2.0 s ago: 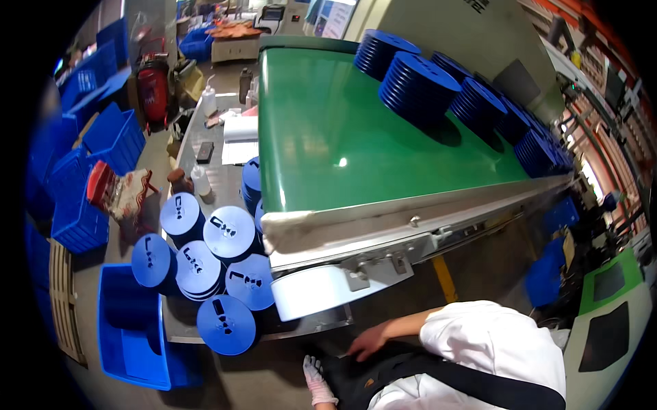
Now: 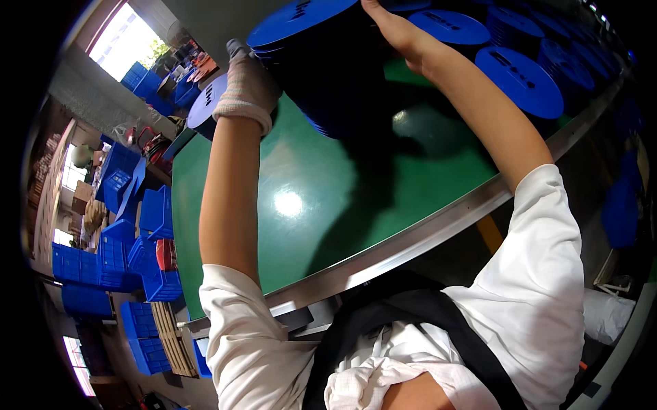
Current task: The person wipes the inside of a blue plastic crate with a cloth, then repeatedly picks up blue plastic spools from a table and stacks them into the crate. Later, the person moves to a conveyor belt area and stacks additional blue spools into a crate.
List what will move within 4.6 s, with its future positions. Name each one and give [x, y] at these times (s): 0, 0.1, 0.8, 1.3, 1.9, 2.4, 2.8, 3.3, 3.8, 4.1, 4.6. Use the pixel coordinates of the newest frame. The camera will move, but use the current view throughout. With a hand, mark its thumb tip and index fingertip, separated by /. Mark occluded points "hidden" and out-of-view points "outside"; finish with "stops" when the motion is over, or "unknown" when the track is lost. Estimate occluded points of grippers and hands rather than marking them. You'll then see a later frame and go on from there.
stack of blue plastic spools: [320, 64] [325, 67] [271, 86] [132, 314] [181, 408] [211, 375] [223, 348] [229, 335] [220, 337] stops
left hand: [281, 71]/[277, 58] [257, 67]/[271, 58] [195, 88]/[232, 71] [143, 335]/[123, 317] outside/[178, 406] [233, 382]/[230, 376] [230, 353]/[235, 347] [243, 342]/[240, 337] [263, 371]/[262, 368] [278, 365]/[280, 357] [320, 381]/[331, 369]
right hand: outside/[332, 13] [381, 19]/[373, 28] [313, 15]/[299, 55] [109, 305]/[136, 284] [171, 388]/[176, 386] [217, 350]/[217, 354] [246, 328]/[245, 329] [252, 325]/[254, 323] [282, 374]/[288, 370] [308, 370]/[311, 363] [391, 354]/[392, 347]

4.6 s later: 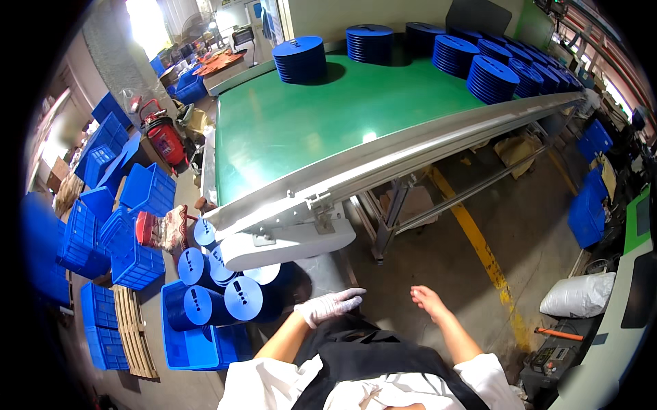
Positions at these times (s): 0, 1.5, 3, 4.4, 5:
stack of blue plastic spools: [300, 59] [326, 17] [252, 91] outside [117, 396]
left hand: [361, 302]/[366, 295] [296, 20]/[301, 12] [226, 104]/[207, 85] outside outside/[126, 406]
right hand: [415, 291]/[412, 288] outside/[335, 3] [294, 19]/[257, 57] [141, 392]/[147, 389] [109, 376]/[114, 374]

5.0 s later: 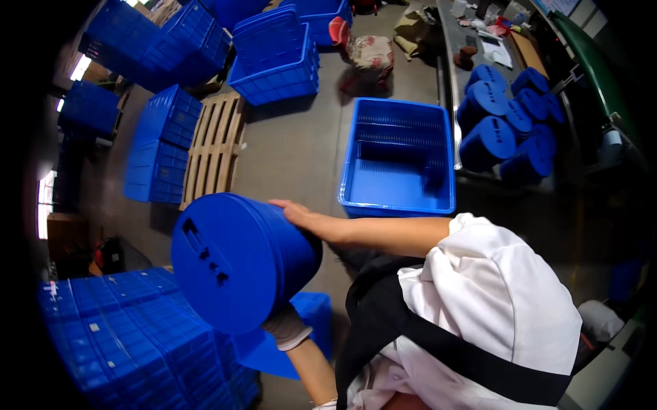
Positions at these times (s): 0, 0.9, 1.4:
stack of blue plastic spools: [244, 261] [239, 69] [341, 7]
left hand: [245, 309]/[243, 283] [212, 90]/[232, 88] [314, 15]/[323, 18]
right hand: [288, 208]/[271, 204] [272, 61]/[276, 63] [369, 3]/[366, 8]

